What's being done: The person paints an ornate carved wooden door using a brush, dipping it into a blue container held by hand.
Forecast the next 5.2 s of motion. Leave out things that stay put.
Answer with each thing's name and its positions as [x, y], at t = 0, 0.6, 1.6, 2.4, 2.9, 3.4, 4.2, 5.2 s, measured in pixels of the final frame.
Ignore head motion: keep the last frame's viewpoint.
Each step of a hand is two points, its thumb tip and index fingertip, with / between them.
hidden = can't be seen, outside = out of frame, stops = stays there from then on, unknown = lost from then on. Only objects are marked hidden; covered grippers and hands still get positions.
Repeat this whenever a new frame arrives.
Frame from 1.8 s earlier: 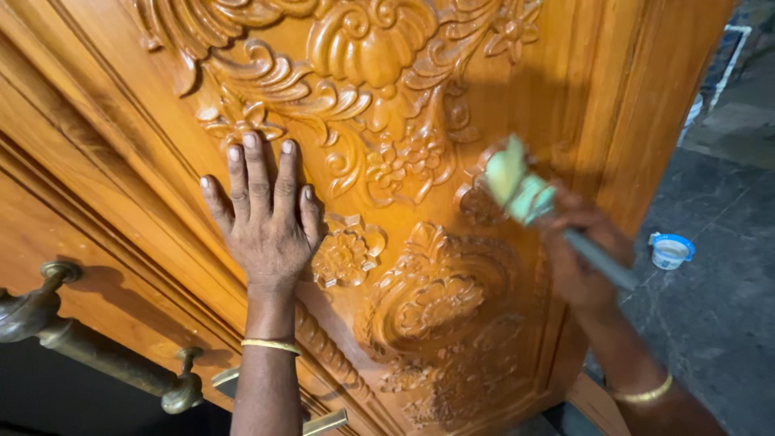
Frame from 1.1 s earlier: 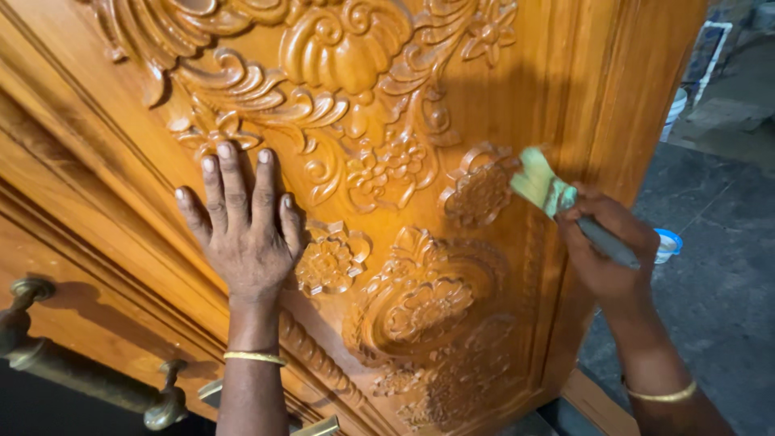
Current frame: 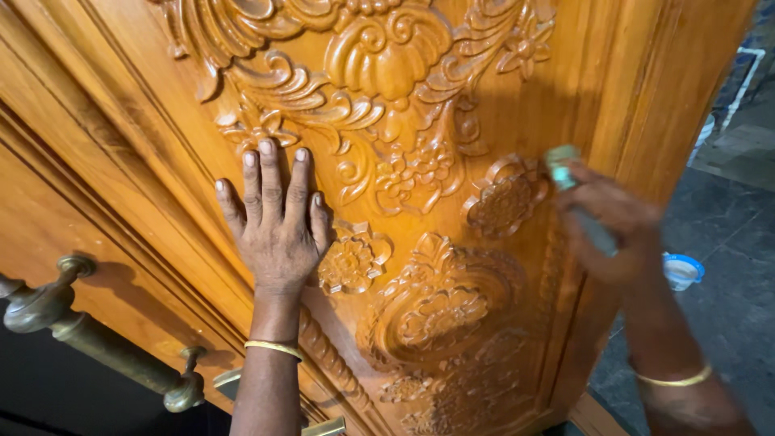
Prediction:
paintbrush with blue-grey handle and pale green bristles: [579, 203] [496, 253] [625, 227] [614, 247] [664, 197] [651, 229] [632, 197] [622, 208]
left hand: [315, 192]/[301, 150] [311, 192]/[300, 151] [313, 183]/[294, 139] [314, 186]/[290, 145] [311, 193]/[287, 154] [305, 192]/[282, 154] [308, 194]/[290, 155] [306, 192]/[290, 153]
right hand: [571, 205]/[560, 205] [499, 274]/[492, 254] [613, 229]/[615, 223] [603, 257]/[605, 243] [647, 205]/[653, 202] [636, 232]/[641, 226] [609, 205]/[621, 203] [615, 228]/[615, 214]

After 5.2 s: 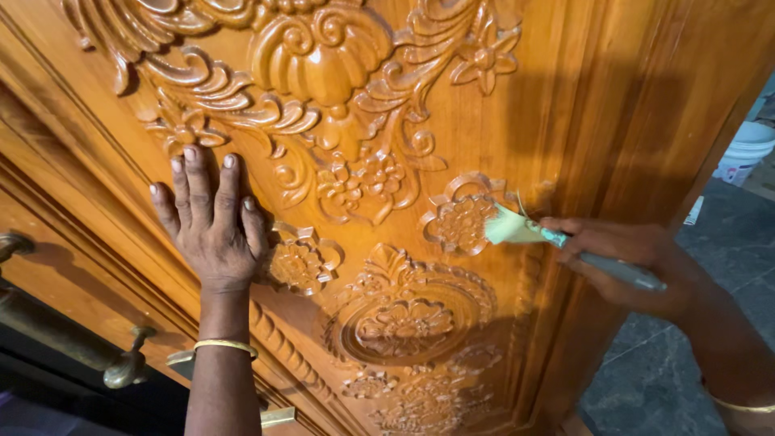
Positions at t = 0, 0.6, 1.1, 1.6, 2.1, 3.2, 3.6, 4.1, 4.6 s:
paintbrush with blue-grey handle and pale green bristles: [572, 246] [565, 237] [548, 234] [528, 225] [529, 227] [515, 224] [457, 291] [499, 260] [520, 256]
right hand: [562, 266]/[562, 251] [573, 270]/[567, 254] [542, 248]/[548, 249] [517, 241]/[513, 230] [508, 236]/[497, 223] [529, 232]/[514, 237] [473, 332]/[453, 315] [482, 248]/[481, 245] [507, 235]/[508, 226]

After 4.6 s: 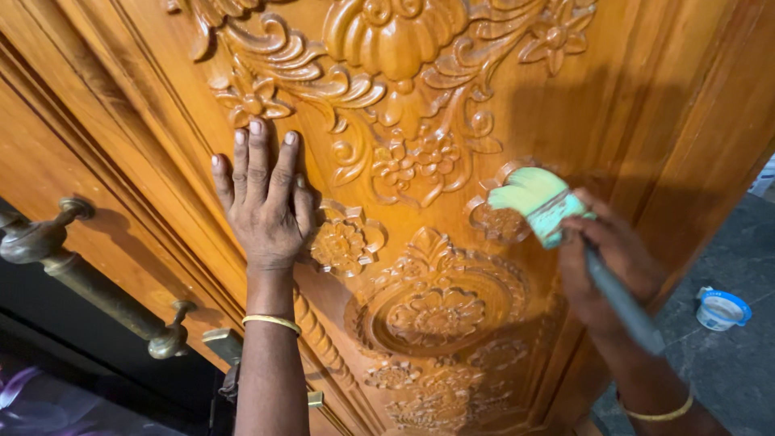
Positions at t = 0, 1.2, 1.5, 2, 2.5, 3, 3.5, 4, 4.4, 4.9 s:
paintbrush with blue-grey handle and pale green bristles: [584, 248] [498, 269] [460, 307] [430, 301] [420, 325] [412, 322] [428, 306] [371, 332] [394, 311] [397, 304]
left hand: [292, 175]/[290, 134] [299, 178]/[296, 136] [295, 177]/[291, 134] [300, 176]/[295, 134] [303, 178]/[302, 137] [305, 180]/[301, 139] [304, 179]/[301, 136] [306, 183]/[300, 140] [307, 182]/[303, 140] [297, 187]/[290, 141]
right hand: [571, 227]/[573, 217] [482, 268]/[478, 267] [449, 318]/[442, 302] [416, 309]/[409, 288] [412, 339]/[407, 323] [401, 325]/[393, 311] [420, 299]/[422, 290] [361, 332]/[360, 321] [391, 298]/[388, 285] [390, 287]/[387, 277]

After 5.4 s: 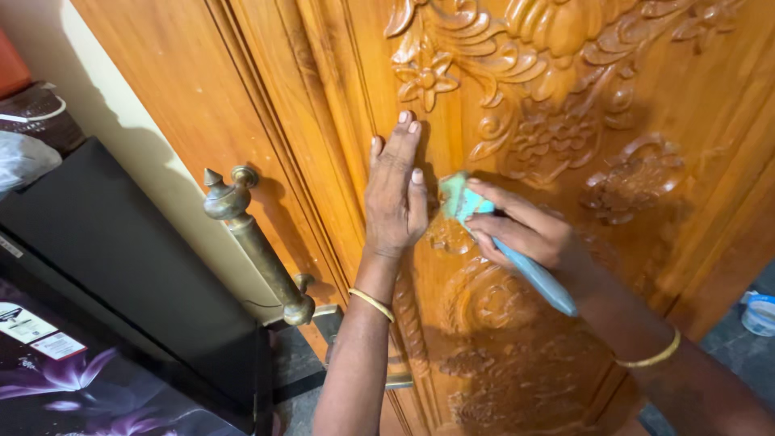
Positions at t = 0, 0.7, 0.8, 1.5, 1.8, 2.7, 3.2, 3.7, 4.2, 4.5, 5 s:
paintbrush with blue-grey handle and pale green bristles: [499, 240] [513, 236] [505, 244] [550, 226] [524, 240] [558, 186] [634, 163] [554, 235] [478, 339] [420, 330] [370, 311]
left hand: [413, 168]/[414, 123] [413, 172]/[413, 127] [414, 173]/[414, 128] [418, 176]/[421, 136] [419, 176]/[421, 138] [421, 177]/[424, 140] [422, 175]/[423, 139] [424, 190]/[426, 157] [495, 335]/[457, 295] [442, 317]/[433, 295] [400, 296]/[377, 273]
right hand: [482, 225]/[481, 214] [500, 221]/[498, 212] [490, 235]/[489, 232] [538, 232]/[538, 219] [506, 244]/[495, 214] [550, 178]/[549, 169] [609, 155]/[610, 148] [521, 235]/[521, 231] [456, 338]/[467, 308] [463, 357]/[467, 292] [508, 261]/[520, 222]

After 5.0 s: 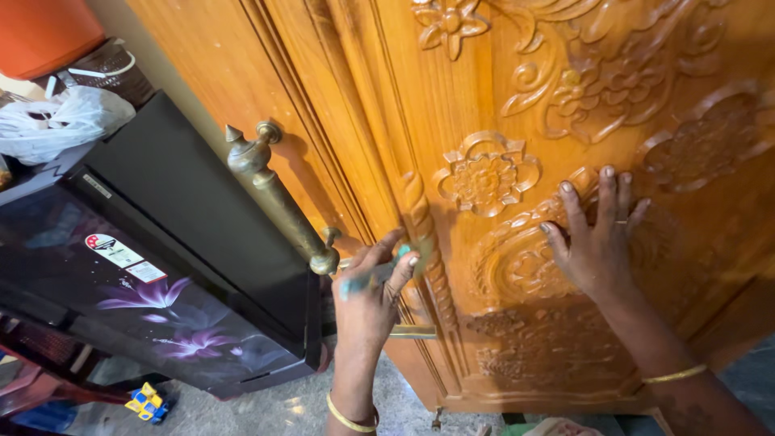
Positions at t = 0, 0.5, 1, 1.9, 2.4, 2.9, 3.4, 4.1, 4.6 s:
paintbrush with blue-grey handle and pale green bristles: [385, 269] [431, 273] [423, 236] [459, 243] [478, 312] [482, 341] [420, 268] [373, 257] [381, 291]
left hand: [416, 257]/[396, 232] [453, 265]/[439, 242] [442, 227]/[430, 200] [481, 242]/[470, 215] [483, 309]/[485, 282] [492, 339]/[488, 317] [431, 267]/[425, 241] [381, 250]/[372, 225] [387, 286]/[383, 267]
right hand: [545, 230]/[563, 189] [549, 228]/[565, 186] [550, 230]/[566, 187] [551, 225]/[566, 184] [553, 229]/[564, 190] [558, 229]/[566, 193] stops

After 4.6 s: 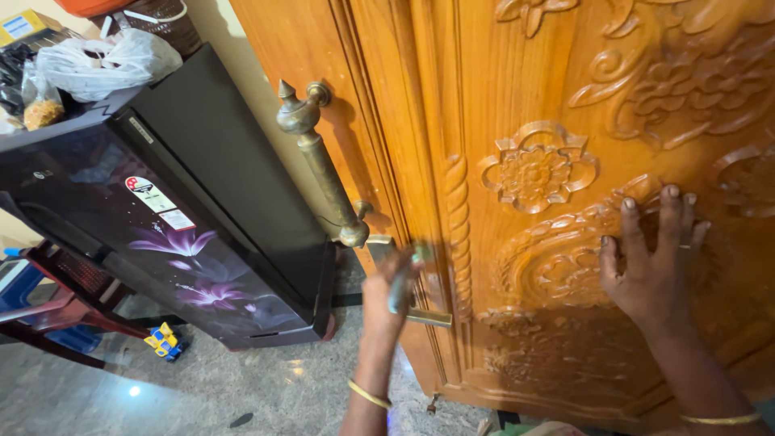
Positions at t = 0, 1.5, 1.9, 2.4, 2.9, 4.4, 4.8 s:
paintbrush with blue-grey handle and pale green bristles: [406, 276] [417, 233] [385, 118] [440, 250] [388, 141] [539, 263] [556, 269]
left hand: [413, 272]/[411, 252] [424, 215]/[410, 197] [406, 90]/[387, 61] [457, 261]/[450, 241] [414, 206]/[413, 179] [560, 265]/[551, 236] [581, 266]/[577, 236]
right hand: [612, 245]/[627, 203] [617, 240]/[632, 202] [620, 249]/[637, 211] [645, 308]/[651, 273] [638, 321]/[672, 277] [653, 317]/[692, 269] [652, 313]/[700, 268]

